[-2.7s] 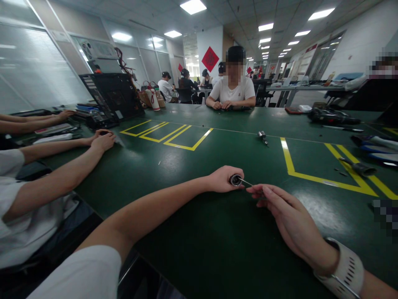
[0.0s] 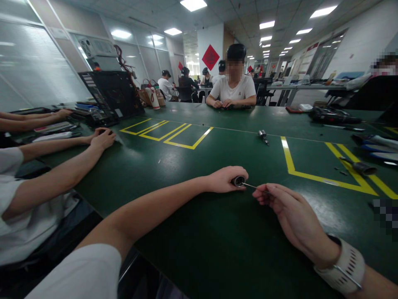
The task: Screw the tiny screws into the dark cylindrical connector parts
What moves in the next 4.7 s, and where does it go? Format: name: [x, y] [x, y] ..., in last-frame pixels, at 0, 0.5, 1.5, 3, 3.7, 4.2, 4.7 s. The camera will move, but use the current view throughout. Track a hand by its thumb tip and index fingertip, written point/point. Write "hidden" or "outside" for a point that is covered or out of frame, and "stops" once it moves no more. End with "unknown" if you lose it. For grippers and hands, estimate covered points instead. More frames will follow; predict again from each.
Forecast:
purple-handled screwdriver: [259, 189] [257, 189] [259, 189] [268, 192] [246, 166] [306, 157] hidden
dark cylindrical connector: [238, 181] [239, 182] [239, 179] [244, 185] [242, 177] [293, 165] [297, 163]
left hand: [246, 190]/[244, 185] [246, 190]/[244, 183] [247, 190]/[244, 182] [250, 196]/[250, 181] [240, 168]/[242, 159] [243, 171]/[243, 162] [245, 173]/[245, 165]
right hand: [266, 183]/[258, 189] [263, 188]/[254, 191] [264, 188]/[255, 192] [250, 196]/[253, 185] [236, 180]/[240, 181] [286, 161]/[295, 175] [306, 156]/[318, 162]

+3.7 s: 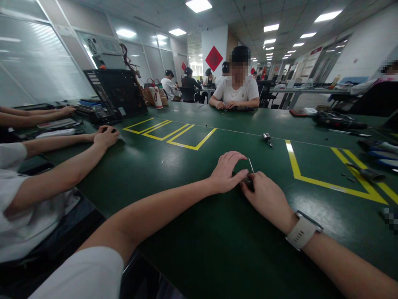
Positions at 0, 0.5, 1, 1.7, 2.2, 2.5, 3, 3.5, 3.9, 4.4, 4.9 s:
purple-handled screwdriver: [252, 169] [314, 162] hidden hidden [268, 149] [251, 170] [265, 178] [265, 187] [265, 187] [267, 179] [304, 165]
dark cylindrical connector: [248, 180] [300, 169] [303, 167] stops
dark cylindrical connector: [267, 139] [267, 139] [267, 139] [262, 137] [253, 149] [238, 172] [241, 174] [235, 171] [235, 171] [239, 167] [248, 149]
left hand: [247, 171]/[248, 161] [250, 174]/[249, 165] [251, 176]/[251, 168] [248, 168]/[247, 164] [242, 162]/[239, 158] [246, 169]/[238, 158] [244, 177]/[243, 165] [242, 177]/[241, 170] [244, 179]/[241, 171] [252, 184]/[244, 170] [264, 167]/[257, 157]
right hand: [242, 183]/[245, 184] [292, 165]/[301, 180] [314, 160]/[325, 167] [265, 147]/[270, 143] [257, 160]/[261, 159] [247, 184]/[247, 188] [258, 187]/[253, 185] [267, 196]/[256, 181] [262, 193]/[255, 181] [262, 181]/[260, 171] [322, 147]/[307, 169]

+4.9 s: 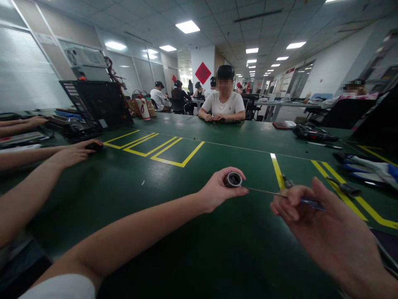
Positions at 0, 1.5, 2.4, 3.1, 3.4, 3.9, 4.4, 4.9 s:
purple-handled screwdriver: [291, 198] [280, 234] [282, 229] [280, 227] [271, 219] [267, 220] [270, 218] [261, 215]
dark cylindrical connector: [233, 179] [244, 213] stops
left hand: [252, 195]/[244, 181] [251, 215]/[245, 212] stops
right hand: [307, 179]/[295, 203] [266, 224]/[263, 234] [265, 220]/[263, 232] [269, 217]/[266, 229] [273, 209]/[268, 218] [270, 213]/[266, 224] [275, 210]/[271, 217] [272, 214]/[264, 219]

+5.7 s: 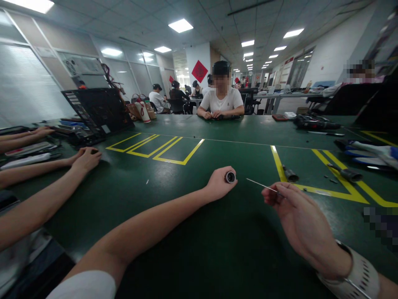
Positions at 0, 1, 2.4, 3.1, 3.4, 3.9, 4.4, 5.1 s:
purple-handled screwdriver: [271, 189] [251, 172] [263, 178] [287, 172] [278, 180] [270, 218] [269, 234] [232, 206]
dark cylindrical connector: [290, 174] [290, 174] [290, 174] [281, 170] [270, 175] [257, 205] [254, 216] [227, 192]
dark cylindrical connector: [230, 177] hidden [240, 179] [236, 185] [236, 183] [249, 169] [286, 177] [268, 174]
left hand: [238, 183]/[235, 181] [239, 174]/[237, 176] [242, 193]/[238, 186] [241, 193]/[242, 186] [244, 191]/[242, 176] [259, 178]/[253, 164] [299, 192]/[295, 168] [238, 175]/[241, 167]
right hand: [277, 184]/[273, 187] [253, 170]/[251, 171] [250, 173]/[246, 175] [279, 174]/[280, 171] [271, 184]/[269, 177] [264, 225]/[257, 215] [263, 243]/[253, 230] [230, 211]/[223, 202]

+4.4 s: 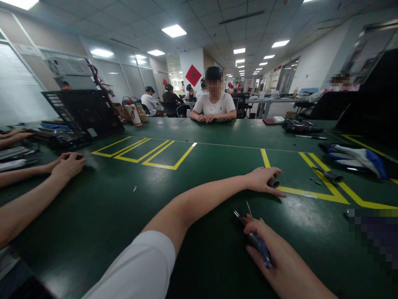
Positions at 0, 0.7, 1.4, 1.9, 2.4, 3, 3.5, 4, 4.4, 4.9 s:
purple-handled screwdriver: [258, 241] [221, 213] [239, 182] [250, 181] [251, 179] [257, 200] [257, 203] [257, 209] [251, 213] [239, 216]
dark cylindrical connector: [243, 223] [216, 199] [219, 198] [216, 197] [226, 209] [213, 180] [215, 181] [214, 183] [217, 187] [216, 190]
dark cylindrical connector: [273, 182] [254, 182] stops
left hand: [286, 196]/[283, 172] [228, 181]/[231, 173] [219, 188]/[222, 183] [216, 208]/[227, 193] [224, 218]/[235, 206] [217, 184]/[217, 174] [219, 187]/[218, 177] [218, 188]/[217, 172] [218, 195]/[220, 179] [219, 196]/[221, 183]
right hand: [252, 250]/[242, 238] [219, 219]/[212, 209] [237, 186]/[229, 182] [253, 184]/[244, 183] [250, 182]/[242, 176] [246, 184]/[250, 200] [244, 190]/[246, 209] [243, 193]/[246, 215] [238, 207]/[231, 209] [230, 215]/[219, 207]

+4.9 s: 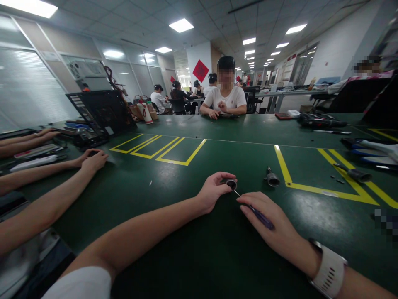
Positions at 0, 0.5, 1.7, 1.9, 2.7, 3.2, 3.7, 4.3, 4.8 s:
purple-handled screwdriver: [255, 211] [253, 213] [277, 202] [276, 202] [263, 216] [258, 212] [256, 214] [276, 204] [268, 221]
right hand: [245, 209]/[234, 201] [243, 211]/[233, 203] [263, 187]/[269, 208] [261, 187]/[265, 206] [249, 209]/[246, 213] [247, 209]/[238, 203] [245, 211]/[236, 205] [259, 189]/[263, 210] [249, 204]/[256, 224]

